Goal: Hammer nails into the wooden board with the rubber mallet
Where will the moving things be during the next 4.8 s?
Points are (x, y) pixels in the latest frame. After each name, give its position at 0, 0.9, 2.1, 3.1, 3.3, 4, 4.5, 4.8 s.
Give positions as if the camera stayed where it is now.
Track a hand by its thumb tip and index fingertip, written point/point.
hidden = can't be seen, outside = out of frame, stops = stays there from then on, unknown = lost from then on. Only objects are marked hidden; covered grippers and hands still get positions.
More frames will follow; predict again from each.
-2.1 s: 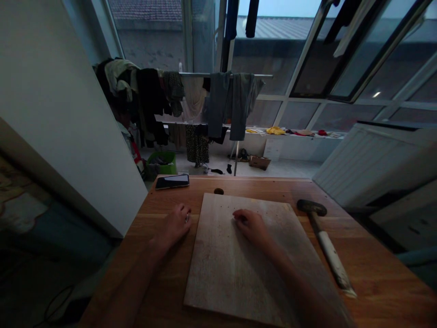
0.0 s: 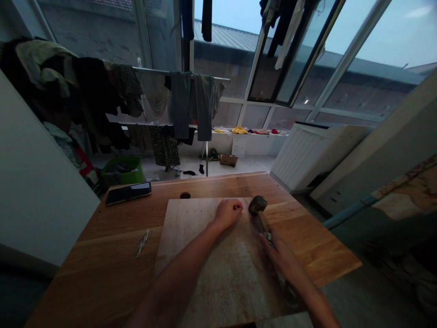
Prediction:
rubber mallet: hidden hidden (266, 243) (266, 241) (266, 241) (257, 232) (261, 233) (262, 236)
left hand: (241, 209)/(243, 208) (240, 209)/(243, 210) (157, 229)/(155, 231) (231, 208)/(235, 206) (232, 208)/(236, 206) (231, 210)/(235, 202) (231, 213)/(231, 201) (171, 226)/(177, 219)

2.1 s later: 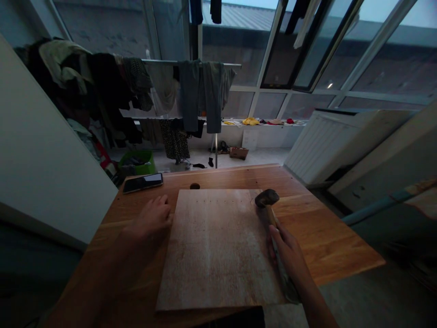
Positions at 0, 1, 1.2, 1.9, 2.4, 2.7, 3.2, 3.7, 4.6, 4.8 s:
rubber mallet: (276, 233) (276, 231) (276, 231) (267, 221) (270, 222) (272, 225) (271, 228) (271, 228) (273, 226) (272, 224)
metal nail: hidden hidden hidden hidden hidden hidden hidden (222, 194) (235, 197) (234, 197)
left hand: (169, 216)/(167, 218) (240, 199)/(245, 197) (241, 199)/(245, 197) (241, 201)/(245, 193) (240, 204)/(241, 192) (182, 213)/(187, 207) (162, 216)/(167, 218) (219, 201)/(224, 195) (234, 202)/(236, 194) (234, 202)/(236, 194)
right hand: (269, 225)/(269, 236) (269, 224)/(268, 233) (269, 226)/(267, 233) (262, 218)/(256, 220) (266, 221)/(261, 219) (268, 222)/(264, 219) (266, 224)/(263, 219) (266, 224)/(262, 220) (268, 222)/(261, 220) (267, 219)/(261, 221)

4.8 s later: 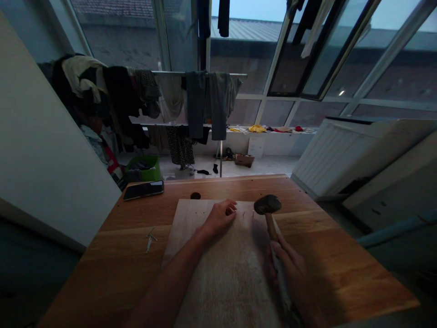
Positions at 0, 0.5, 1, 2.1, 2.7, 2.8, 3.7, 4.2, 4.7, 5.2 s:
rubber mallet: (276, 246) (254, 243) (257, 244) (258, 244) (256, 242) (255, 241) (244, 243) stops
left hand: (235, 215)/(238, 207) (235, 215)/(238, 207) (222, 218)/(224, 211) (222, 213)/(226, 216) (226, 214)/(227, 213) (226, 214)/(228, 213) (225, 214)/(228, 215) (169, 224)/(169, 224) (154, 233)/(160, 231) (152, 238)/(159, 235)
right hand: (271, 239)/(264, 240) (249, 239)/(244, 242) (253, 241)/(247, 240) (253, 240)/(249, 244) (251, 240)/(247, 240) (250, 238)/(246, 242) (239, 239)/(235, 235) (239, 242)/(235, 237) (239, 243)/(235, 241) (238, 244)/(235, 243)

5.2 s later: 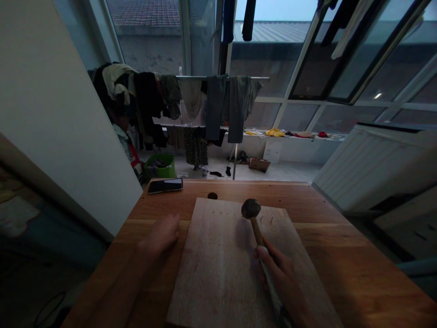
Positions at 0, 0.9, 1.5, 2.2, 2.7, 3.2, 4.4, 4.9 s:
rubber mallet: (262, 248) (265, 246) (257, 241) (253, 245) (254, 245) (258, 244) (245, 241) (247, 243)
left hand: (172, 230)/(177, 228) (236, 211)/(236, 211) (234, 214)/(237, 210) (226, 219)/(228, 210) (171, 233)/(171, 237) (222, 209)/(225, 206) (228, 214)/(229, 207) (172, 238)/(173, 236)
right hand: (258, 246)/(252, 246) (262, 243)/(256, 237) (252, 236)/(247, 233) (248, 242)/(245, 235) (249, 241)/(245, 240) (252, 240)/(247, 237) (240, 237)/(236, 231) (242, 240)/(238, 237)

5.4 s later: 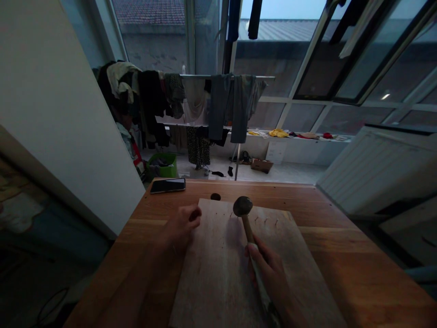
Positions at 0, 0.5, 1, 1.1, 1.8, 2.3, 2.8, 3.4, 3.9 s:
rubber mallet: (253, 247) (253, 246) (251, 245) (252, 246) (243, 241) stops
metal nail: (200, 213) (227, 209) (225, 211) stops
left hand: (198, 220)/(200, 220) (222, 212)/(223, 218) (224, 216)/(226, 212) (224, 215)/(226, 212) (227, 214)/(225, 215) (228, 216)/(226, 210) (174, 241)/(174, 241) (213, 209)/(214, 209) (217, 211)/(218, 211)
right hand: (248, 243)/(243, 238) (249, 243)/(242, 237) (248, 243)/(242, 237) (247, 242)/(242, 238) (238, 236)/(233, 231) (237, 239)/(232, 231) (240, 240)/(235, 242) (240, 240)/(234, 237) (237, 240)/(232, 236)

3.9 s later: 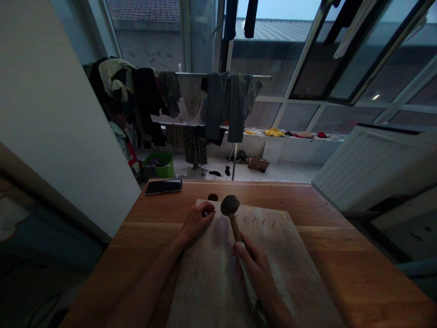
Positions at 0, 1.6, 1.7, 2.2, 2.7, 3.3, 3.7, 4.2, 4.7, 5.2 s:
wooden board: (243, 262) (243, 262) (242, 268) (272, 269) (311, 260) (235, 272) (234, 268) stops
rubber mallet: (240, 246) (282, 281) (259, 275) (255, 273) stops
metal nail: (274, 223) (274, 223) (274, 223) (274, 223) (274, 223) (274, 223) (261, 216) hidden hidden hidden
metal nail: (264, 221) (264, 221) (264, 221) (264, 221) (264, 221) (264, 221) (264, 221) (254, 211) hidden hidden
metal nail: (254, 220) (254, 220) (254, 220) (254, 220) (254, 220) (254, 220) (254, 220) (254, 220) (241, 212) hidden
metal nail: (244, 218) (244, 218) (244, 218) (244, 218) (244, 218) (244, 218) (244, 218) (244, 218) (244, 218) (233, 232)
metal nail: (214, 211) (214, 214) (214, 214) (214, 214) (214, 214) (214, 214) (206, 216) hidden hidden hidden
left hand: (214, 212)/(215, 212) (207, 244)/(209, 229) (201, 257)/(202, 240) (237, 277)/(236, 256) (296, 285)/(286, 251) (198, 243)/(199, 231) (211, 216)/(206, 207) (215, 214)/(217, 211) (225, 214)/(229, 214) (224, 229)/(226, 219)
right hand: (235, 242)/(230, 237) (280, 278)/(273, 280) (271, 283)/(269, 281) (344, 294)/(337, 278) (403, 291)/(394, 286) (309, 249)/(298, 243) (266, 198)/(258, 204) (254, 213)/(249, 212) (242, 215)/(237, 217) (236, 226)/(229, 221)

